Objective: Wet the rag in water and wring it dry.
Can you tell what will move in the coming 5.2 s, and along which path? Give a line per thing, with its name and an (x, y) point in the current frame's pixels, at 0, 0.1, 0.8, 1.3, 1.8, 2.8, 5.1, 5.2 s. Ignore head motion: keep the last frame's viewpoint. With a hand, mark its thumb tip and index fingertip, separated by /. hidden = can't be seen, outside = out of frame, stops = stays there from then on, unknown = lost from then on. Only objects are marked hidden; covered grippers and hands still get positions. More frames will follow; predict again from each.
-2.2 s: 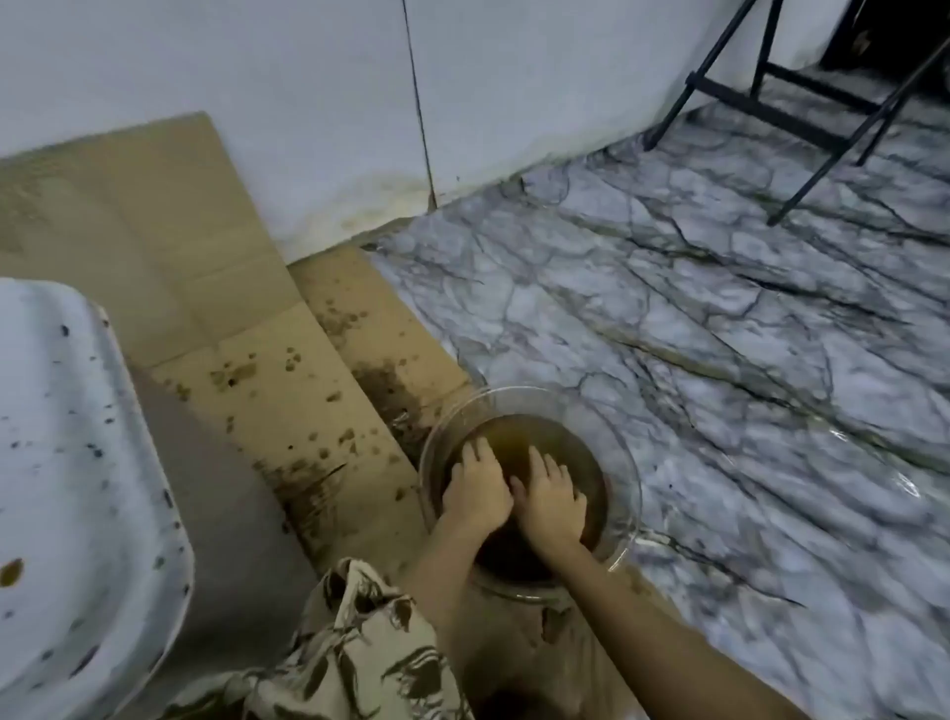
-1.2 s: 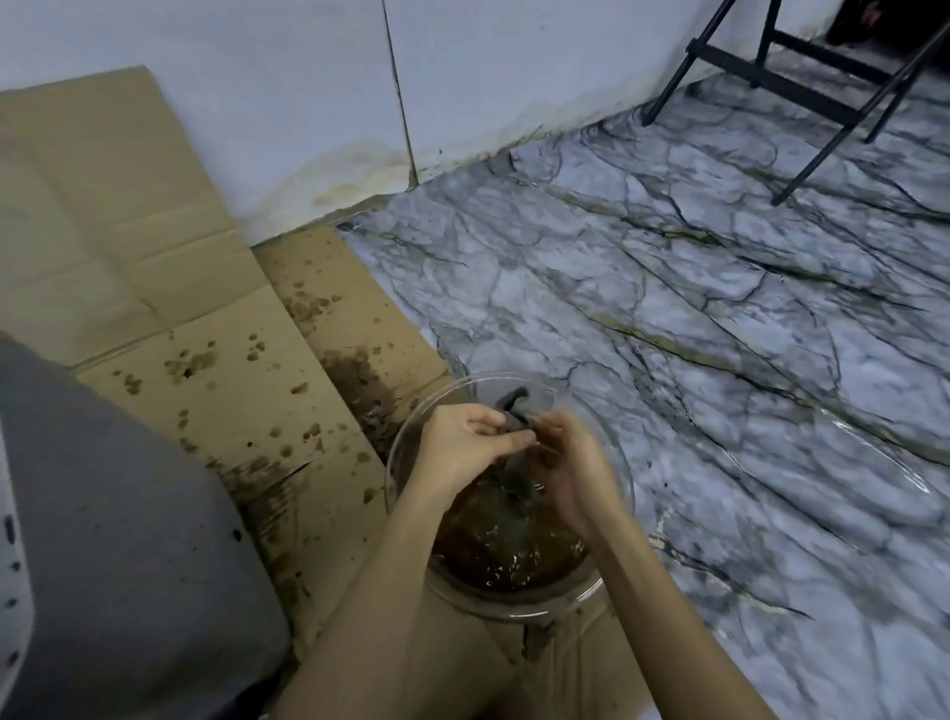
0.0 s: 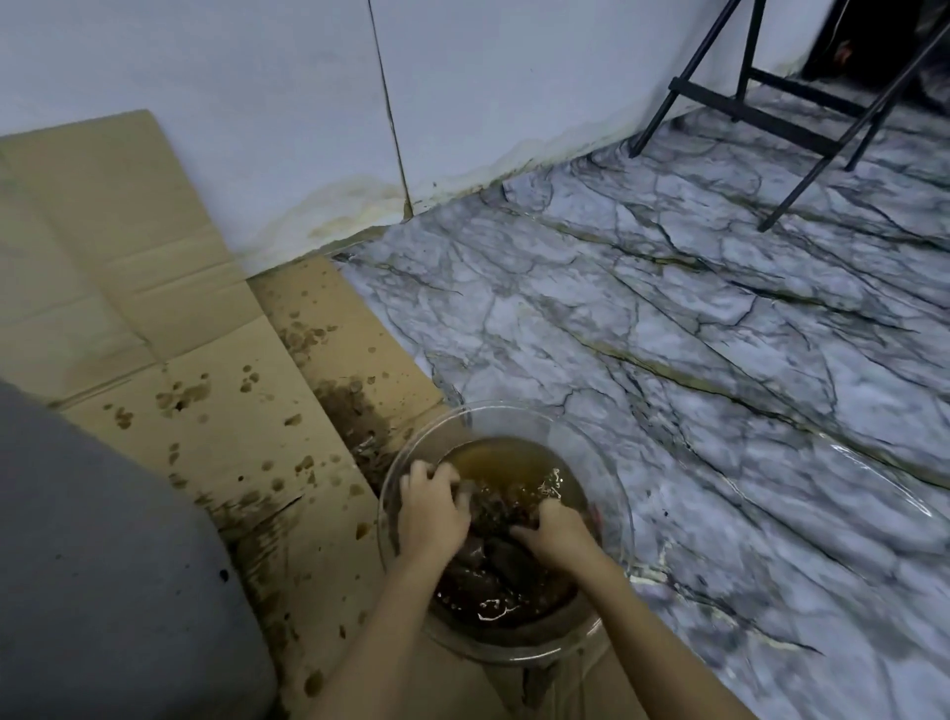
grey-green rag: (494, 531) (503, 495) (502, 539) (514, 453) (509, 465) (532, 484) (518, 459) (515, 483)
left hand: (462, 483)/(461, 481) (458, 441)/(463, 460) (491, 538)/(490, 502) (556, 483)/(527, 422) (483, 428)/(502, 425) (567, 435)/(549, 469) (542, 385)/(566, 370) (530, 405)/(552, 393)
right hand: (515, 527)/(530, 525) (525, 483)/(534, 506) (521, 546)/(530, 519) (506, 373)/(508, 398) (517, 504)/(483, 508) (478, 519)/(494, 510) (466, 504)/(502, 508) (473, 523)/(487, 524)

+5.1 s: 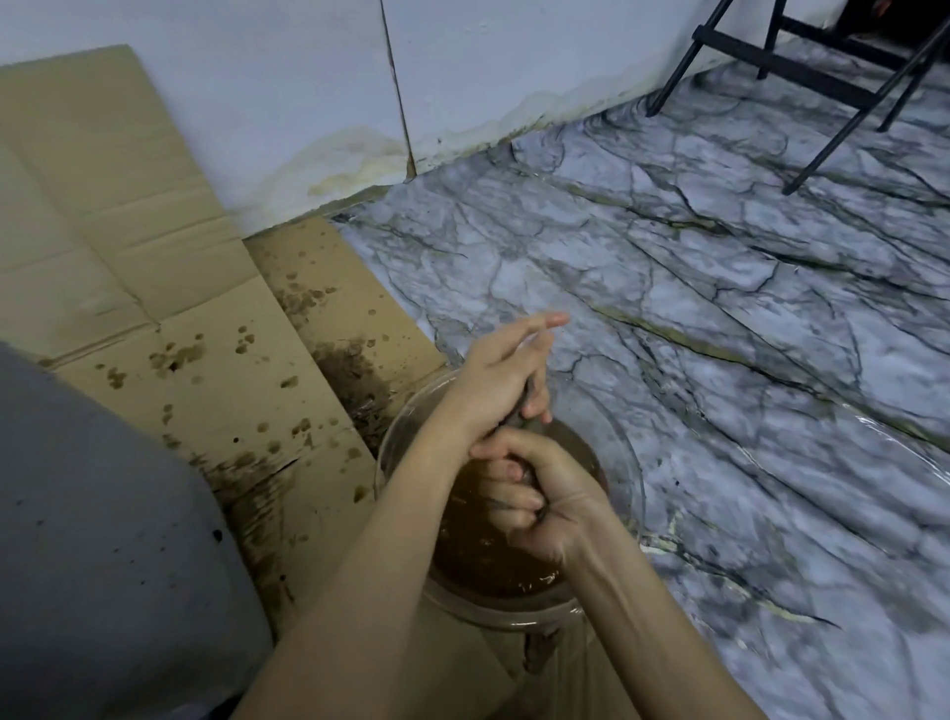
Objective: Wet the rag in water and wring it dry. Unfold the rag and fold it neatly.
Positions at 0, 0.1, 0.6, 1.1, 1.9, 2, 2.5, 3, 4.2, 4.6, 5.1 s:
grey-green rag: (524, 416) (521, 444) (517, 423) (514, 405) hidden hidden hidden hidden hidden hidden hidden
left hand: (551, 337)/(578, 322) (538, 362)/(562, 349) (479, 384)/(496, 391) (530, 424)/(496, 410) unknown
right hand: (468, 463)/(507, 466) (475, 484)/(490, 484) (476, 470)/(477, 464) (491, 447)/(508, 427) unknown

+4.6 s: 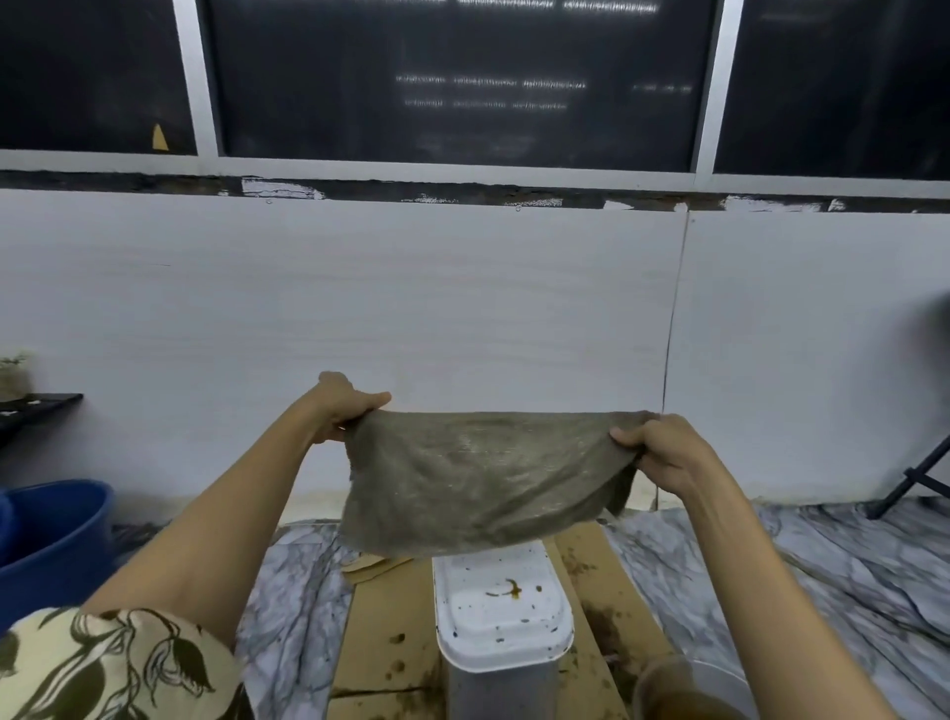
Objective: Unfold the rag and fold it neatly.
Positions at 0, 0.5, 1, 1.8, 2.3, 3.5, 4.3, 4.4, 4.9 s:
grey-green rag: (490, 475) (487, 480) (484, 470) (487, 478) (494, 492) (511, 430) (526, 457) (511, 462) (505, 466)
left hand: (396, 400)/(364, 406) (381, 434)/(371, 449) (365, 412)/(366, 409) (367, 422)/(370, 406) (391, 419)/(384, 409) (430, 351)/(451, 328) (512, 395)/(520, 383) (549, 391)/(541, 385) (475, 398)/(479, 364)
right hand: (609, 441)/(608, 433) (602, 433)/(634, 441) (606, 449)/(614, 442) (615, 453)/(624, 431) (613, 445)/(618, 435) (569, 380)/(567, 391) (553, 372)/(526, 397) (569, 356)/(512, 385) (529, 412)/(514, 434)

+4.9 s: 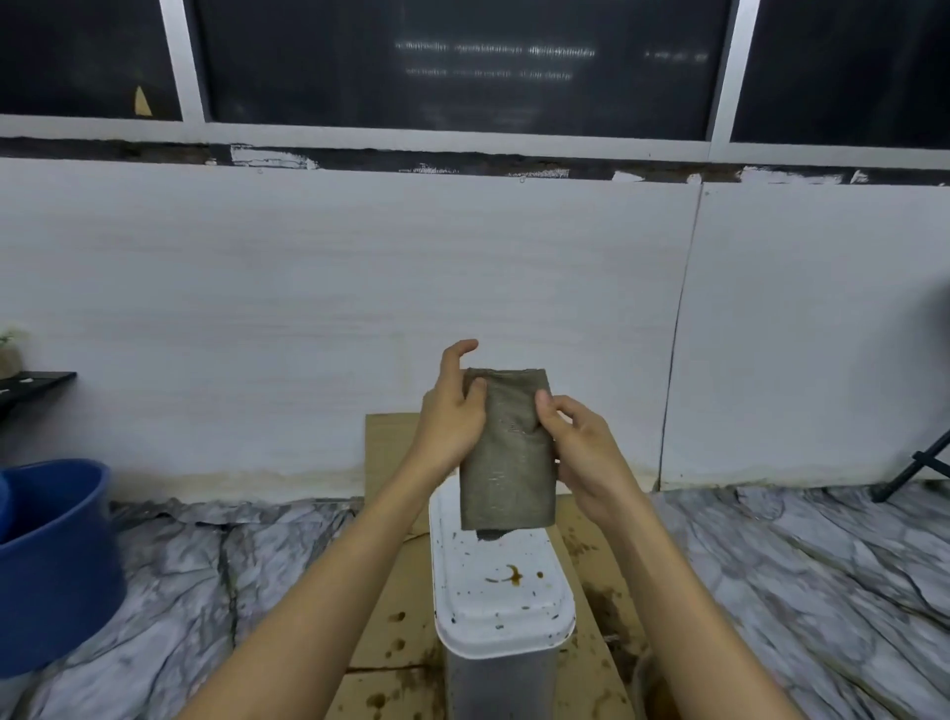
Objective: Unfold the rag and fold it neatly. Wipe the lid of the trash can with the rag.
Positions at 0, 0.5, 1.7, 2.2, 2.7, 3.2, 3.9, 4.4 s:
grey-green rag: (508, 451) (496, 573) (505, 505) (491, 549) (452, 479) (479, 478) (540, 557) (510, 492)
grey trash can with white lid: (502, 594) (502, 594) (502, 594) (502, 594) (488, 571) (489, 568) (486, 578) (486, 579)
left hand: (475, 379)/(480, 342) (465, 513)/(446, 496) (457, 523)/(449, 509) (455, 522)/(451, 508) (443, 524)/(419, 526) (444, 522)/(433, 513) (445, 524)/(436, 525) (446, 522)/(437, 524)
right hand: (534, 395)/(517, 418) (488, 543)/(500, 511) (485, 498)/(519, 482) (482, 537)/(493, 512) (451, 468)/(447, 455) (466, 470)/(479, 456) (541, 541)/(533, 546) (500, 474)/(513, 463)

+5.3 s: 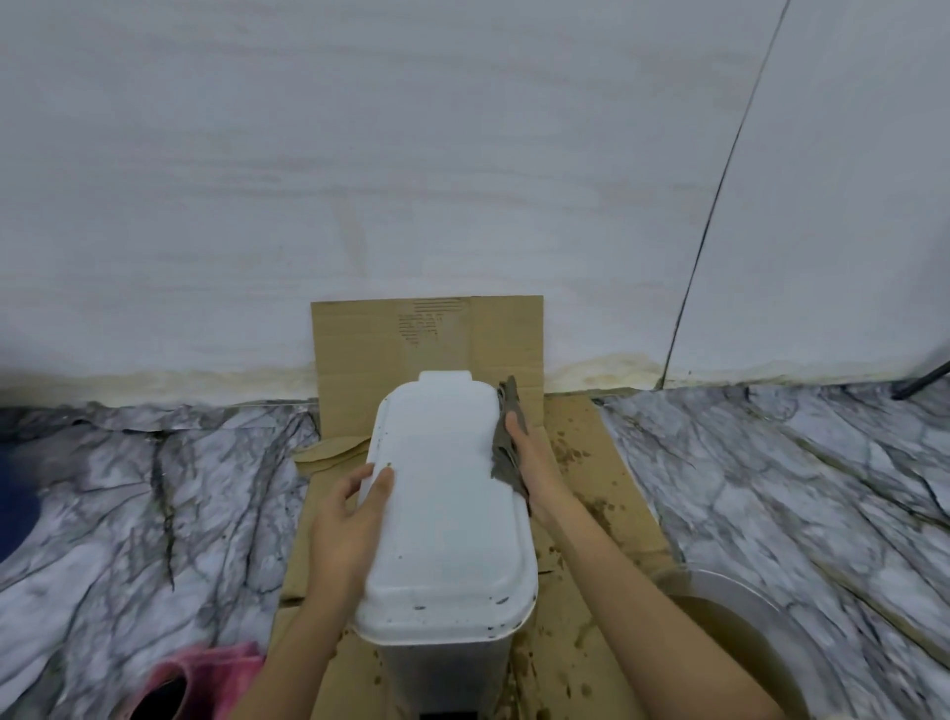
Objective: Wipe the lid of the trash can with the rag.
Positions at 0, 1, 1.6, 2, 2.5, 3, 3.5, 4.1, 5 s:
grey-green rag: (509, 441) (526, 563) (423, 427) (456, 416) (404, 461) (466, 425) (488, 437) (480, 419) (489, 440)
grey trash can with white lid: (445, 534) (443, 534) (450, 527) (455, 522) (454, 518) (512, 492) (546, 511) (534, 503) (546, 507)
left hand: (385, 470)/(376, 466) (386, 468)/(379, 466) (373, 466)/(381, 465) (332, 474)/(360, 485) (361, 444)/(340, 424) (484, 381)/(488, 374) (511, 399)/(501, 375) (490, 390)/(492, 379) (505, 376)/(513, 369)
right hand: (502, 416)/(499, 409) (525, 517)/(524, 489) (405, 411)/(407, 390) (444, 398)/(452, 373) (446, 374)/(445, 367) (521, 415)/(530, 389) (549, 415)/(550, 389) (537, 412)/(538, 387) (549, 412)/(552, 388)

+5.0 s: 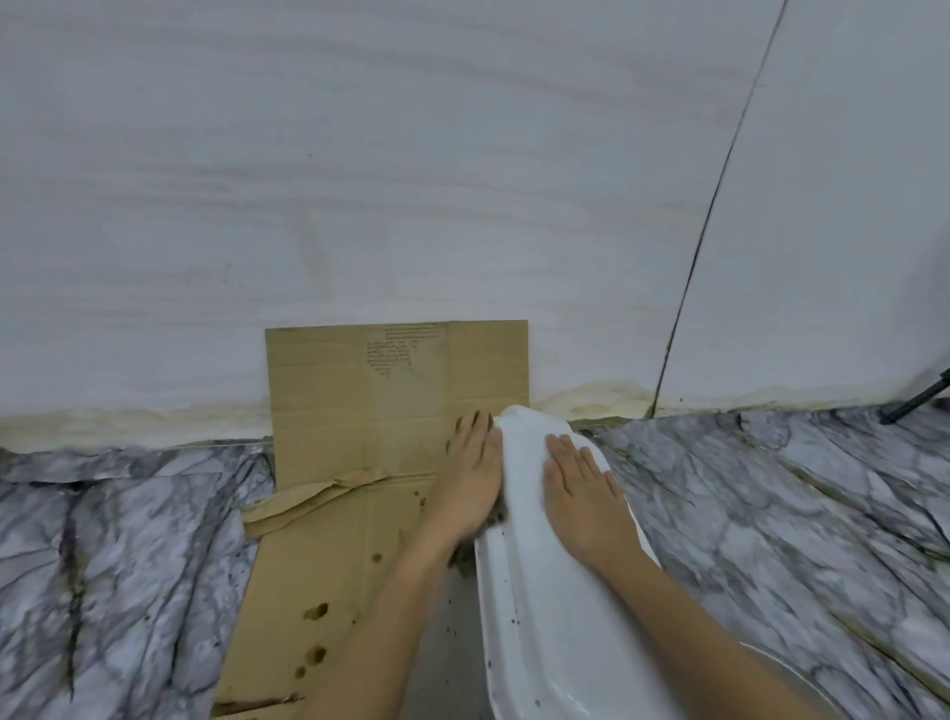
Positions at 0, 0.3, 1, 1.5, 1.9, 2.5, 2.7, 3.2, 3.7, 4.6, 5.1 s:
grey-green rag: (478, 505) (468, 467) (466, 491) (467, 541) (482, 592) (464, 539) (425, 669) (447, 461) (407, 636) (448, 701) (450, 682)
grey trash can with white lid: (549, 586) (556, 595) (557, 606) (552, 618) (565, 617) (531, 618) (532, 615) (535, 605) (507, 618) (534, 617) (538, 617)
left hand: (498, 425)/(505, 413) (497, 468)/(504, 468) (480, 453)/(472, 429) (464, 516)/(477, 499) (493, 580)/(506, 548) (466, 554)/(462, 554) (472, 566)/(486, 540) (480, 408)/(498, 410) (404, 546)/(435, 508) outside/(493, 695) outside/(485, 659)
right hand: (550, 465)/(550, 433) (552, 468)/(551, 435) (552, 463)/(550, 433) (554, 462)/(551, 433) (568, 464)/(563, 436) (525, 466)/(526, 434) (526, 464)/(526, 432) (538, 462)/(536, 430) (501, 464)/(505, 430) (535, 466)/(531, 434) (535, 471)/(534, 437)

